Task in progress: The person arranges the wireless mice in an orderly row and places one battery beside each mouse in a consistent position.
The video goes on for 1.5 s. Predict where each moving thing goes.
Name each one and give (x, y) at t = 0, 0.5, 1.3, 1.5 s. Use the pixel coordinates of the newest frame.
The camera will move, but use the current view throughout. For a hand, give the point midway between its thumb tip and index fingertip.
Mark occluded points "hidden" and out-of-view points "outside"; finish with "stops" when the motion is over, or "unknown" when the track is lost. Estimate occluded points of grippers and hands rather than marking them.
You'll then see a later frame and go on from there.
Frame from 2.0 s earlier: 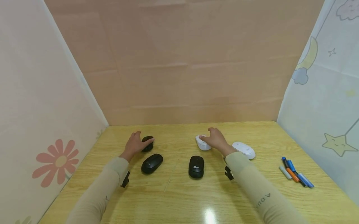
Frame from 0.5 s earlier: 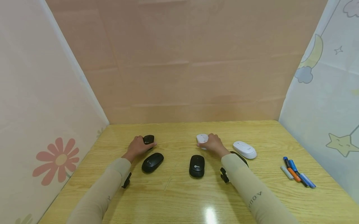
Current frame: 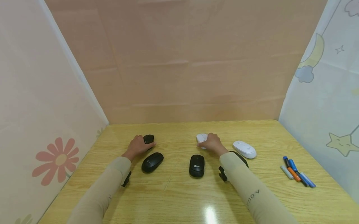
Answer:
black wireless mouse: (148, 141) (148, 141) (151, 135) (153, 132)
left hand: (149, 143) (149, 142) (152, 138) (156, 135)

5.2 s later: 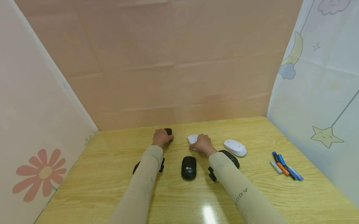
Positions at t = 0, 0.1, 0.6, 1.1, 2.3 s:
white wireless mouse: (194, 141) (193, 141) (193, 141) (195, 136) (194, 127)
right hand: (197, 146) (197, 146) (197, 145) (198, 140) (196, 132)

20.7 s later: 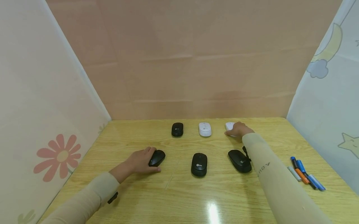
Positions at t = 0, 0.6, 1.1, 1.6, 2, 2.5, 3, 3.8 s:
black oval wireless mouse: (156, 159) (157, 159) (157, 159) (159, 156) (164, 152) (171, 150) (174, 148) (176, 148)
left hand: (160, 161) (161, 161) (160, 160) (162, 157) (166, 153) (173, 152) (176, 150) (178, 149)

